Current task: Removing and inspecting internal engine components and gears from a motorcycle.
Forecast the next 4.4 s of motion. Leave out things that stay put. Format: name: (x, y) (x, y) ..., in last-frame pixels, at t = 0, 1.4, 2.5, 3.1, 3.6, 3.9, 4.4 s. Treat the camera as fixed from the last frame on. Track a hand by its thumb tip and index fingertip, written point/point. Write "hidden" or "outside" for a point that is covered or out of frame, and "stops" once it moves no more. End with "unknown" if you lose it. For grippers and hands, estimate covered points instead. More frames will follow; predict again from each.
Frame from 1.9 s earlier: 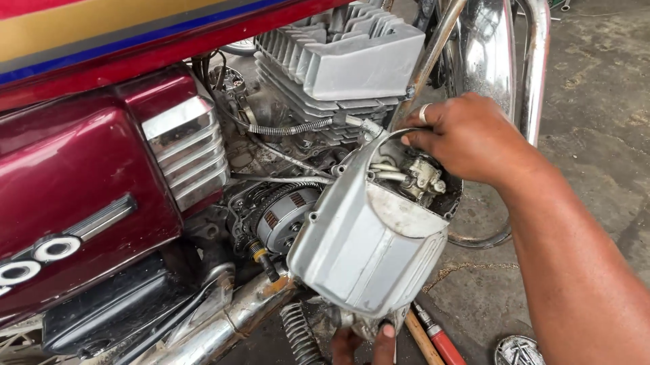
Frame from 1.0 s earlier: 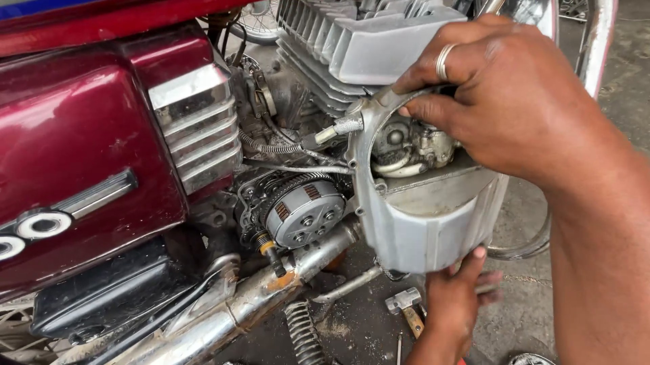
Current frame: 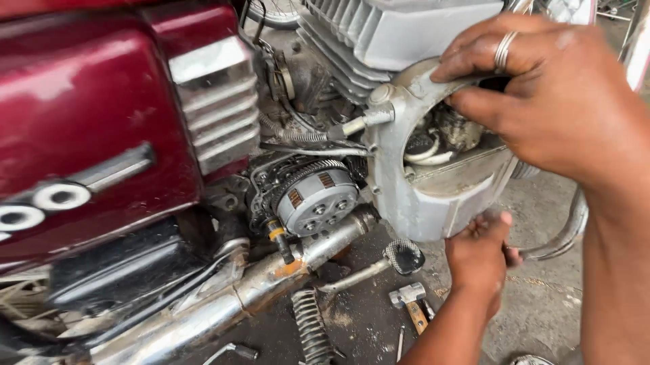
silver clutch cover: (439, 157) (455, 169) (430, 182) (427, 176) (436, 173) (433, 169) (431, 181)
left hand: (510, 223)/(506, 234) (445, 246)/(370, 181) (419, 253)/(351, 199) (373, 255)/(338, 174) (374, 238)/(330, 165) (391, 254)/(346, 191) (427, 238)/(361, 203)
right hand: (459, 108)/(449, 80) (452, 108)/(471, 73) (401, 157)/(408, 102) (428, 122)/(465, 69) (433, 117)/(474, 74) (430, 116)/(475, 71) (420, 151)/(471, 79)

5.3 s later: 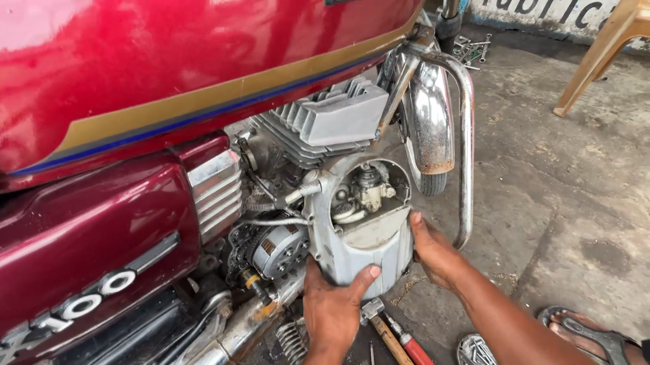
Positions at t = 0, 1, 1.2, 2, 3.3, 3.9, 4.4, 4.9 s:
coiled return spring: (248, 274) (248, 274) (248, 274) (248, 274) (248, 274) (248, 274) (248, 274) (233, 283)
left hand: (383, 267)/(307, 251) (356, 298)/(286, 270) (325, 340)/(297, 319) (221, 356)/(206, 331) (232, 352)/(216, 323) (249, 342)/(232, 318) (250, 316)/(239, 310) (225, 290)/(243, 296)
right hand: (419, 212)/(400, 211) (409, 219)/(425, 204) (408, 233)/(428, 213) outside/(322, 354) (252, 293)/(256, 244) (261, 273)/(319, 196) (268, 301)/(277, 282) (267, 311)/(277, 281)

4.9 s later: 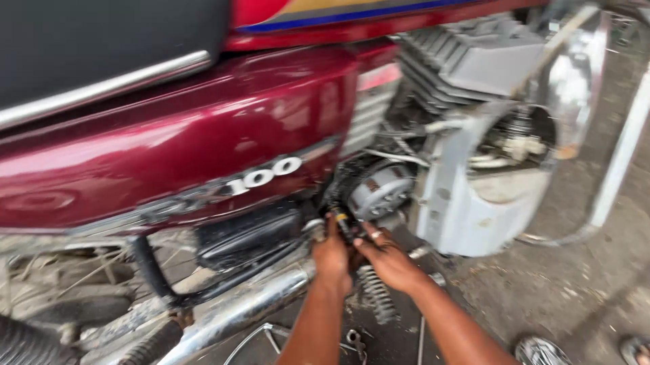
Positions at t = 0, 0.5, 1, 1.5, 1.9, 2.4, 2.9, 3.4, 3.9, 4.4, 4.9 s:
coiled return spring: (336, 210) (342, 208) (343, 207) (356, 228) (357, 243) (454, 310) outside outside outside (468, 327) (419, 320)
left hand: (331, 213)/(342, 225) (341, 207)/(350, 218) (343, 209)/(346, 216) (354, 222)/(358, 232) (350, 230)/(352, 238) (406, 272)/(436, 290) (570, 304)/(538, 276) (407, 271)/(391, 251) (385, 273)/(370, 252) (382, 272)/(366, 249) (353, 264)/(339, 251)
right hand: (362, 245)/(371, 222) (359, 249)/(363, 206) (364, 254)/(365, 210) (364, 248)/(374, 221) (385, 266)/(400, 238) (441, 343)/(471, 281) outside/(643, 282) outside outside/(649, 272) (467, 339)/(466, 336) (447, 316)/(454, 314)

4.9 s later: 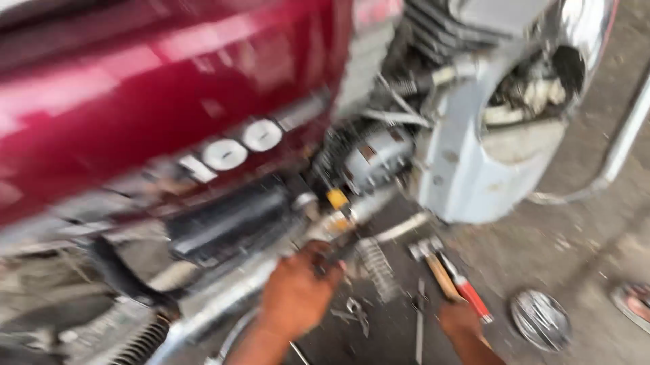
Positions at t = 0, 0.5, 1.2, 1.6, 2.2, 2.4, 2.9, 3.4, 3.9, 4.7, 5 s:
yellow plastic spacer: (337, 199) (337, 199) (342, 206) (346, 229) (322, 231) (325, 223) (322, 238) (321, 229) (331, 222) hidden hidden
steel kick-start shaft: (346, 211) (346, 211) (346, 211) (346, 211) (330, 194) (330, 189) (328, 206) (329, 197) (344, 202) (473, 301) (579, 344)
toothed steel gear: hidden hidden hidden hidden hidden hidden hidden hidden hidden (427, 300) (529, 350)
left hand: (339, 262)/(323, 246) (323, 248)/(319, 248) (323, 241)/(316, 241) (314, 228)/(326, 235) (318, 234)/(323, 244) (319, 231)/(324, 243) (326, 239)/(329, 245) (322, 236)/(326, 244) (327, 233)/(329, 239) (439, 355)/(399, 278) outside/(489, 312)
right hand: (440, 298)/(447, 294) (368, 231)/(383, 218) (333, 212)/(357, 217) (333, 243)/(356, 230) (327, 207)/(345, 212) (332, 203)/(351, 211) (329, 213)/(354, 210) (333, 213)/(354, 215) (345, 217)/(358, 217) (541, 284)/(528, 305) outside/(622, 329)

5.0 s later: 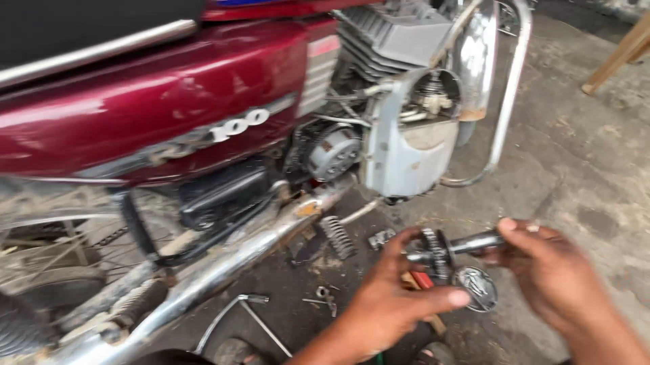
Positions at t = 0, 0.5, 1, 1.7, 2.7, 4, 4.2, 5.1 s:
yellow plastic spacer: hidden hidden hidden (320, 217) (338, 246) (367, 241) (365, 252) hidden
steel kick-start shaft: (462, 246) (442, 236) (404, 222) (344, 173) (369, 211) (399, 214) (400, 227) (386, 235)
toothed steel gear: (435, 254) (423, 234) (381, 215) (321, 191) (341, 218) (373, 205) (374, 217) (364, 225)
left hand: (450, 295)/(410, 235) (438, 249)/(411, 220) (398, 217)/(378, 206) (313, 166)/(330, 186) (336, 194)/(354, 217) (384, 195)/(379, 208) (381, 211)/(373, 220) (377, 222)/(363, 220)
right hand: (504, 222)/(490, 239) (483, 223)/(469, 234) (441, 211)/(433, 226) (363, 204)/(363, 195) (351, 232)/(349, 207) (449, 268)/(467, 273) (450, 283)/(472, 287) (461, 216)/(458, 228)

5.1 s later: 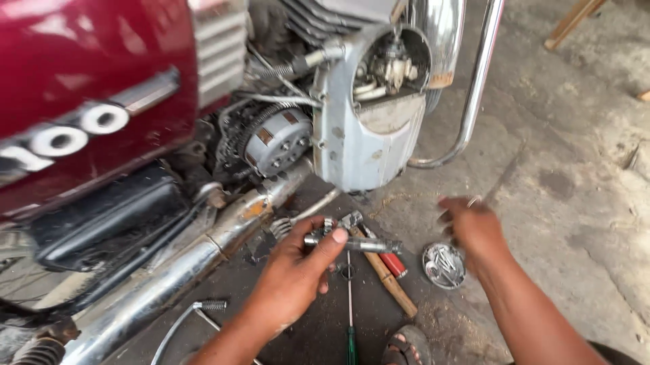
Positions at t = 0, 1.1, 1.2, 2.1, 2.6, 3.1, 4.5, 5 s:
steel kick-start shaft: (355, 244) (358, 252) (358, 253) (365, 259) (355, 256) (350, 258) (314, 236) (319, 247)
toothed steel gear: (327, 231) (367, 245) (367, 246) (372, 251) (374, 249) (377, 251) (435, 219) (435, 218)
left hand: (342, 231)/(327, 221) (387, 276)/(354, 212) (387, 280)/(351, 213) (390, 284)/(355, 219) (387, 283)/(358, 206) (382, 271)/(361, 213) (312, 224)/(301, 226) (316, 239)/(303, 243)
right hand: (445, 200)/(441, 212) (417, 225)/(397, 217) (414, 224)/(394, 216) (403, 234)/(381, 224) (408, 228)/(394, 221) (408, 242)/(395, 227) (442, 236)/(435, 186) (449, 235)/(439, 187)

